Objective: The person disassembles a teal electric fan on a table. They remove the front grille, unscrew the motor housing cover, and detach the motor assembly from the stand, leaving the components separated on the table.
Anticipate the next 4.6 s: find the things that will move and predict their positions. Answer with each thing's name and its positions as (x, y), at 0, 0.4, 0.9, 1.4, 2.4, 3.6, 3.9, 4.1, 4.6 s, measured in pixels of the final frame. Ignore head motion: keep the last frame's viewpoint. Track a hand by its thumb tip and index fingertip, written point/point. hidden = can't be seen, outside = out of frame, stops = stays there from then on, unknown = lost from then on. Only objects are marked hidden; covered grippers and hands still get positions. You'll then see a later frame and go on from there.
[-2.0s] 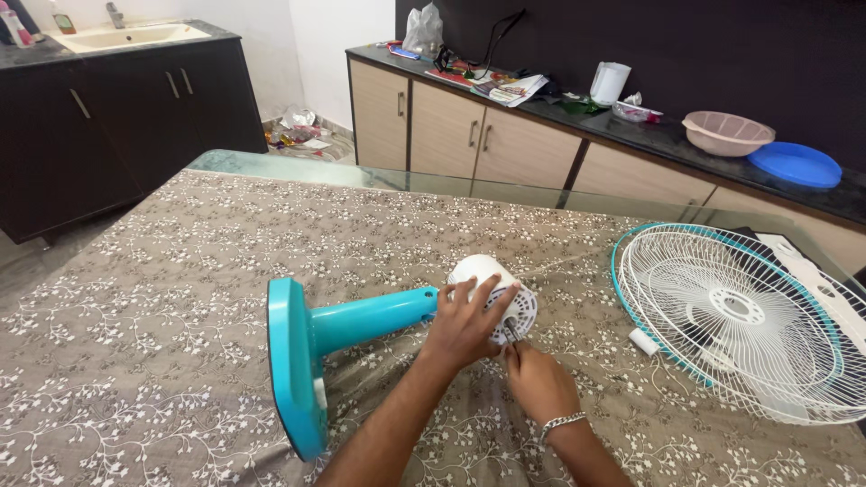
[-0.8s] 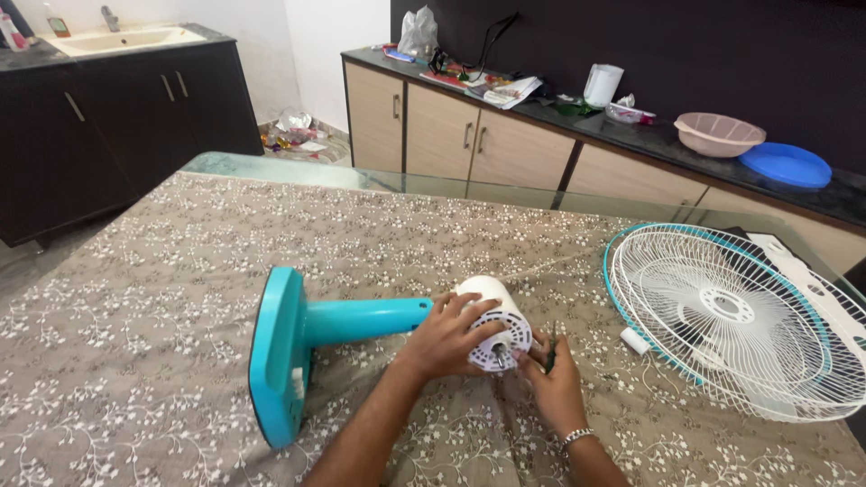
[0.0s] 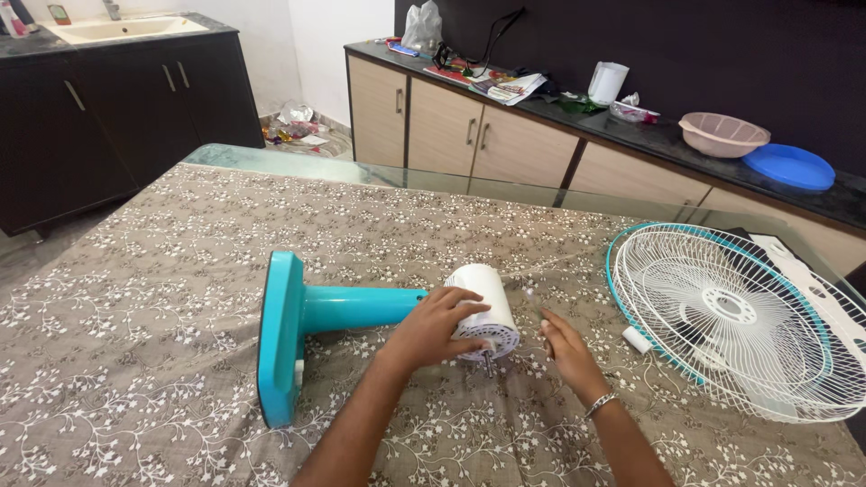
white perforated round motor cover: (489, 341) (487, 344) (487, 344) (487, 344) (484, 348) (489, 346) (489, 343) (488, 341) (486, 311)
white cylindrical motor housing: (479, 296) (477, 296) (477, 296) (477, 296) (482, 294) (481, 297) (481, 297) (478, 297) (478, 278)
green-handled screwdriver: (545, 318) (552, 312) (533, 294) (517, 296) (531, 314) (535, 344) (531, 346) (528, 340) (524, 299)
left hand: (485, 350)/(486, 308) (492, 338)/(492, 318) (489, 336)/(495, 321) (489, 331)/(493, 320) (495, 318)/(499, 291) (490, 340)/(465, 327) (485, 337)/(461, 330) (482, 327)/(461, 324) (481, 348)/(470, 281)
right hand: (546, 325)/(538, 316) (563, 295)/(554, 309) (536, 277)/(537, 271) (515, 287)/(510, 281) (527, 305)/(520, 314) (523, 343)/(517, 343) (510, 347)/(516, 350) (511, 333)/(516, 345) (512, 290)/(504, 305)

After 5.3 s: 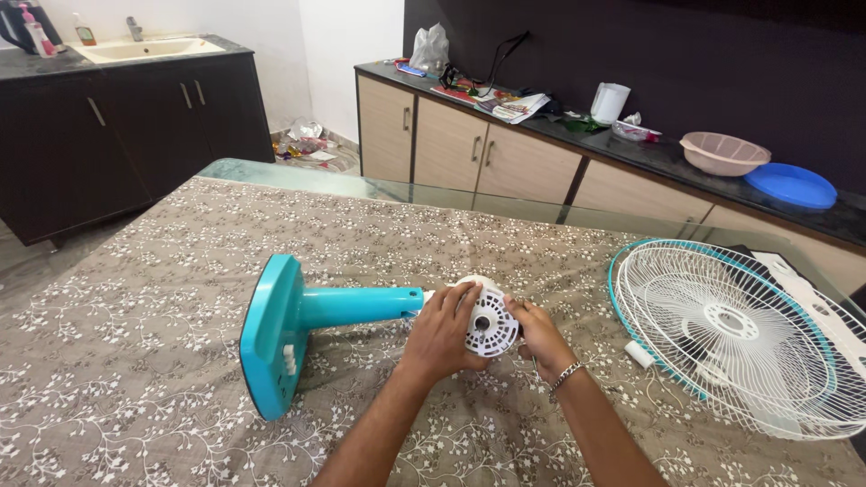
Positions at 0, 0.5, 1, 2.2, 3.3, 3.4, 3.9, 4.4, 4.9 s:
white perforated round motor cover: (486, 325) (486, 343) (485, 362) (519, 308) (504, 310) (504, 310) (500, 312) (481, 288) (500, 282)
white cylindrical motor housing: (478, 291) (481, 300) (480, 311) (485, 322) stops
green-handled screwdriver: (525, 326) (527, 335) (529, 356) (557, 336) (520, 343) (520, 345) (536, 347) (528, 391) (571, 379)
left hand: (483, 360)/(475, 286) (473, 380)/(484, 303) (458, 368)/(492, 324) (491, 331)/(493, 318) (491, 345)/(489, 325) (491, 345)/(486, 321) (489, 342)/(479, 323) (468, 317)/(459, 301) (483, 309)/(476, 292)
right hand: (508, 296)/(499, 311) (513, 327)/(504, 329) (503, 369)/(517, 353) (536, 329)/(534, 319) (497, 337)/(504, 323) (496, 340)/(503, 326) (513, 341)/(517, 346) (508, 403)/(513, 395) (512, 399)/(517, 390)

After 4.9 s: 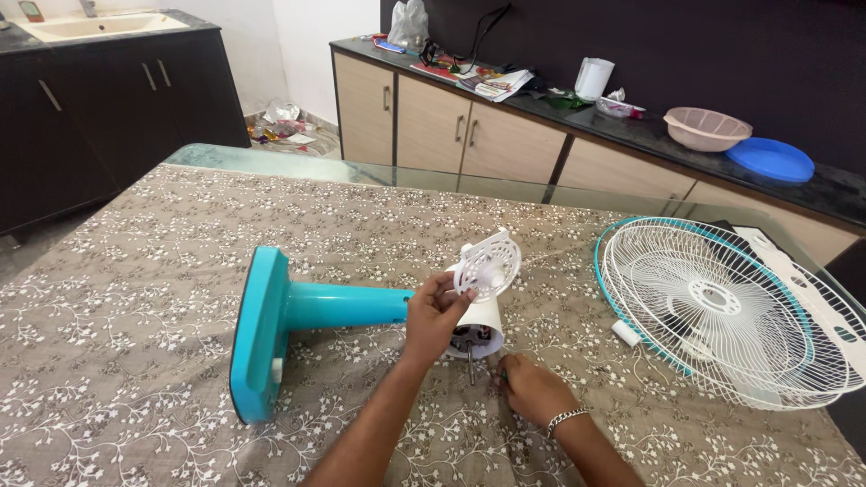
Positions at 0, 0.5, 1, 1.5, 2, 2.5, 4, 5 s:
white perforated round motor cover: (487, 266) (479, 273) (478, 278) (523, 323) (707, 280) (684, 315) (683, 322) (683, 322)
white cylindrical motor housing: (476, 313) (476, 313) (476, 313) (476, 313) (476, 313) (476, 313) (476, 313) (472, 334)
green-handled screwdriver: (560, 359) (596, 347) (616, 357) (593, 346) (734, 322) (713, 316) (556, 330) hidden
left hand: (470, 294)/(462, 277) (462, 299)/(453, 281) (455, 298)/(448, 277) (491, 330)/(492, 301) (458, 376)/(468, 335) (465, 365)/(470, 361) (391, 290)/(402, 296) (387, 290)/(407, 298)
right hand: (502, 382)/(506, 373) (584, 353)/(584, 355) (594, 360)/(600, 364) (564, 337)/(553, 331) (703, 318)/(713, 313) (688, 312)/(696, 311) (553, 333)/(547, 318) (518, 295)/(504, 287)

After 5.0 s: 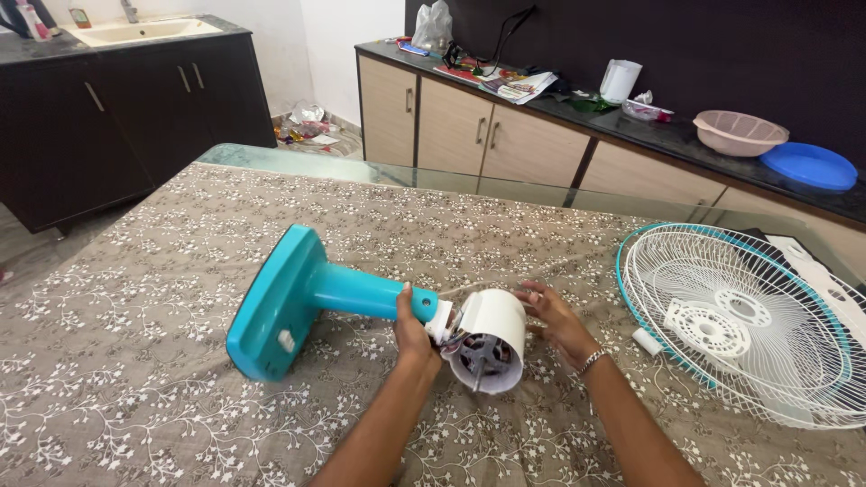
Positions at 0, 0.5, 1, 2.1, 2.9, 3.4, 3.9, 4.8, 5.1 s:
teal fan stand with motor: (336, 288) (347, 257) (343, 252) (341, 276) stops
white cylindrical motor housing: (491, 329) (501, 344) (489, 346) (681, 265) (825, 330) (822, 356) stops
green-handled screwdriver: hidden hidden (591, 370) (591, 370) (591, 370) (591, 370) (578, 336) (518, 337) (532, 338)
left hand: (405, 285)/(425, 294) (404, 267)/(443, 282) (398, 269)/(424, 283) (409, 278)/(424, 277) (419, 278)/(418, 283) (431, 287)/(417, 287) (438, 293)/(437, 295) (415, 291)/(421, 296) (416, 290)/(428, 291)
right hand: (537, 294)/(522, 285) (543, 320)/(516, 295) (514, 379)/(510, 313) (678, 299)/(739, 265) (781, 344)/(857, 347) (618, 335)/(629, 344) (566, 334)/(571, 337) (486, 362)/(508, 318) (503, 350)/(514, 331)

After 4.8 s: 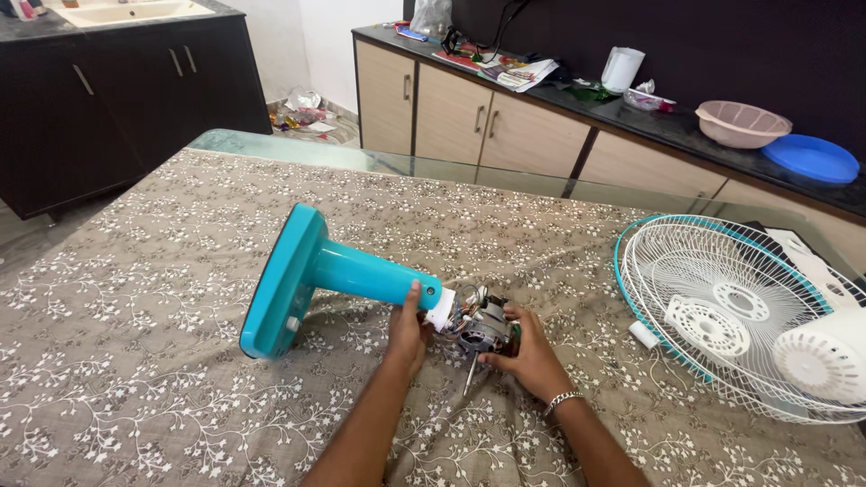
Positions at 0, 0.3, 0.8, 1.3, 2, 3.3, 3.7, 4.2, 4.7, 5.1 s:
teal fan stand with motor: (340, 268) (339, 269) (365, 281) (365, 273) (361, 284) stops
green-handled screwdriver: (516, 331) (530, 333) (567, 324) (556, 323) (521, 305) (493, 314) (488, 300) (478, 303) (487, 300) (479, 293)
left hand: (411, 283)/(417, 288) (412, 283)/(425, 283) (455, 289)/(458, 283) (443, 289)/(441, 285) (423, 301)/(434, 277) (423, 294)/(426, 288) (423, 293)/(429, 288) stops
right hand: (482, 356)/(506, 311) (500, 343)/(511, 324) (536, 341)/(546, 314) (523, 342)/(539, 314) (535, 301)/(527, 298) (478, 327)/(490, 315) (480, 320)/(490, 304) (480, 329)/(477, 318) (488, 315)/(493, 325) (484, 293)/(493, 321)

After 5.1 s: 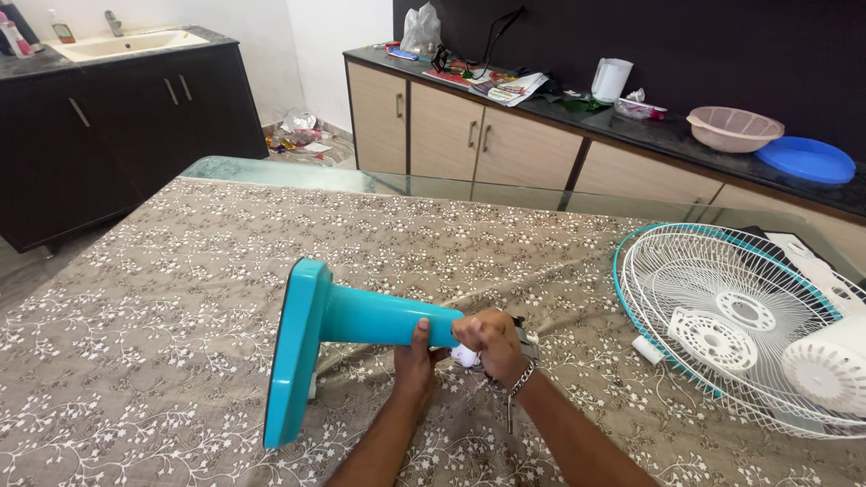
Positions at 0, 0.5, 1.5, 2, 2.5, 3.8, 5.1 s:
right hand: (479, 320)/(489, 348) (464, 338)/(475, 300) (472, 341)/(467, 319) (464, 341)/(468, 327) (462, 350)/(456, 340) (475, 345)/(470, 331) (470, 347)/(468, 331)

